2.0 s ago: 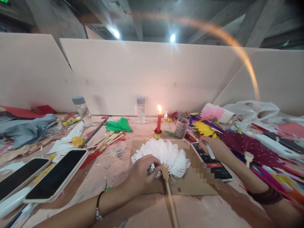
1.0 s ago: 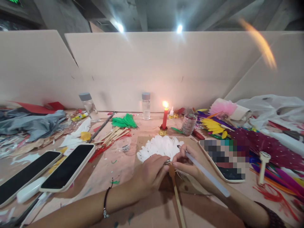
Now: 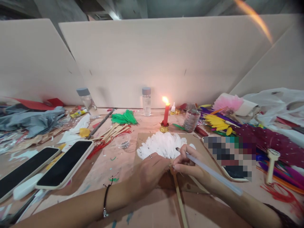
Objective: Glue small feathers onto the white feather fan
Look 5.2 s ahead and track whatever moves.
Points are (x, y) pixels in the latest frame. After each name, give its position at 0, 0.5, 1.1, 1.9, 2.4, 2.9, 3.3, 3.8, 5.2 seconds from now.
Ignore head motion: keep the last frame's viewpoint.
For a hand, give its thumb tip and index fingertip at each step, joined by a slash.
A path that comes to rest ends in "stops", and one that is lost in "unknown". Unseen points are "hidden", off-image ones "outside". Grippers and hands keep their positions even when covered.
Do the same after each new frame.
translucent hot glue stick: (210, 171) (208, 171) (207, 170) (206, 169) (211, 167) (209, 126) (193, 95) (182, 104) (209, 150)
left hand: (168, 171)/(171, 172) (168, 170)/(174, 171) (166, 167)/(175, 168) (168, 169)/(176, 164) (165, 163)/(167, 169) (164, 163)/(168, 167) (164, 164)/(167, 170) (164, 164)/(170, 167) (173, 166)/(177, 173)
right hand: (173, 165)/(185, 161) (174, 167)/(185, 162) (172, 167)/(184, 163) (172, 166)/(184, 162) (179, 152)/(185, 160) (180, 115)/(183, 127) (182, 95)/(180, 93) (173, 103)/(174, 103) (195, 142)/(189, 150)

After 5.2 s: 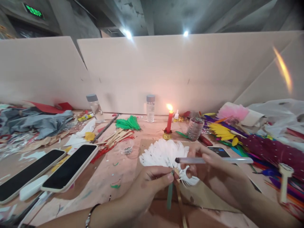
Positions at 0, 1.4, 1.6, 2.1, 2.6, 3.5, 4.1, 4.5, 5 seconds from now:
translucent hot glue stick: (214, 161) (205, 173) stops
small teal-green tweezers: (170, 193) (167, 194) (167, 194) (164, 193) (162, 193) (170, 176) stops
left hand: (177, 175)/(180, 183) (175, 179)/(181, 189) (176, 179)/(180, 189) (175, 177)/(179, 189) (176, 177)/(177, 196) (175, 177)/(180, 191) (175, 176)/(175, 197) (175, 176)/(179, 190) (173, 177)/(174, 195)
right hand: (198, 152)/(193, 160) (190, 173)/(188, 172) (190, 173)/(188, 171) (189, 173)/(190, 174) (188, 171)/(189, 173) (189, 172)/(189, 175) (188, 171)/(190, 175) (187, 173)/(190, 177) (187, 170)/(190, 175)

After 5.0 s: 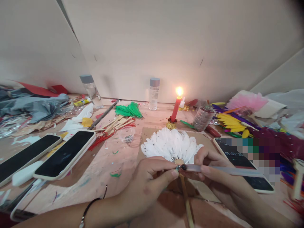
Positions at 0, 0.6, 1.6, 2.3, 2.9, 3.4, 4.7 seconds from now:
translucent hot glue stick: (221, 170) (221, 170) (208, 210) (205, 207) stops
left hand: (181, 171)/(181, 189) (181, 171)/(179, 192) (164, 138)/(163, 145) (159, 135)/(159, 140) stops
right hand: (199, 165)/(201, 169) (198, 165)/(199, 168) outside/(185, 219) outside/(185, 218) outside/(185, 216) outside/(185, 218) (180, 227)/(184, 215)

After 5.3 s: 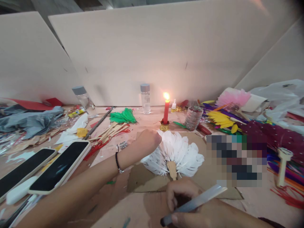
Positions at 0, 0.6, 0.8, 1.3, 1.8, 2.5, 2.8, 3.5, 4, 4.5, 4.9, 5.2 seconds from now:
translucent hot glue stick: (194, 204) (194, 204) (194, 204) (194, 203) (193, 203) (193, 203) (193, 202) (191, 203) (191, 204) (191, 204) (192, 204) (203, 190)
small teal-green tweezers: hidden hidden hidden hidden hidden hidden hidden (130, 121) (122, 140) (120, 138) (118, 136) (124, 136)
left hand: (153, 140)/(153, 145) (152, 141)/(153, 146) (152, 140)/(153, 145) (152, 139)/(151, 144) (152, 139)/(151, 144) (154, 139)/(151, 143) (153, 138)/(151, 143) (136, 123)/(135, 123) (119, 142)/(121, 146) unknown
right hand: outside/(176, 214) (170, 227)/(175, 214) outside/(175, 215) (172, 227)/(175, 215) outside/(176, 214) (172, 226)/(175, 214) (173, 227)/(175, 214) outside/(176, 213) outside/(175, 214) outside/(176, 215) outside/(176, 214) (174, 179)/(168, 180)

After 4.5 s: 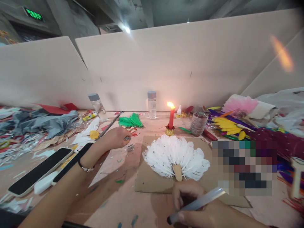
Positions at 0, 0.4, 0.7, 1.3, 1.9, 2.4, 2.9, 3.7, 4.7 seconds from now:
translucent hot glue stick: (196, 205) (197, 204) (208, 191) (219, 182) (214, 182) (214, 184) (214, 183) (212, 191) (224, 110)
small teal-green tweezers: (128, 140) (127, 138) (133, 138) (159, 170) (163, 188) (164, 193) (161, 188) (168, 207) (157, 177)
right hand: (175, 226)/(182, 215) (174, 225)/(182, 213) (180, 178)/(175, 181) (180, 169)/(184, 168) (177, 174)/(183, 169) (175, 177)/(182, 172) (176, 177)/(183, 172) (175, 181)/(182, 177) (205, 109)/(212, 105)

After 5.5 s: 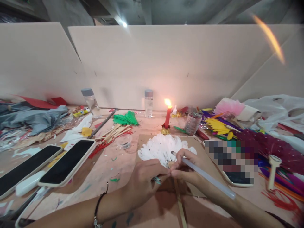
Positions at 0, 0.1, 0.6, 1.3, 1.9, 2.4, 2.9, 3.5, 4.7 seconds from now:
translucent hot glue stick: (203, 174) (203, 173) (206, 172) (204, 173) (202, 173) (201, 173) (190, 151) (203, 107) (176, 105)
left hand: (169, 173)/(171, 178) (169, 173)/(171, 179) (166, 168)/(171, 174) (167, 171)/(173, 173) (166, 172)/(173, 175) (164, 173)/(169, 177) (168, 164)/(167, 178) (167, 161)/(166, 174) (167, 163)/(164, 174)
right hand: (170, 173)/(179, 167) (171, 174)/(179, 167) (174, 165)/(182, 162) (173, 169)/(182, 165) (172, 170)/(180, 167) (170, 171)/(177, 169) (192, 140)/(178, 152) (187, 101)/(184, 102) (178, 105)/(176, 106)

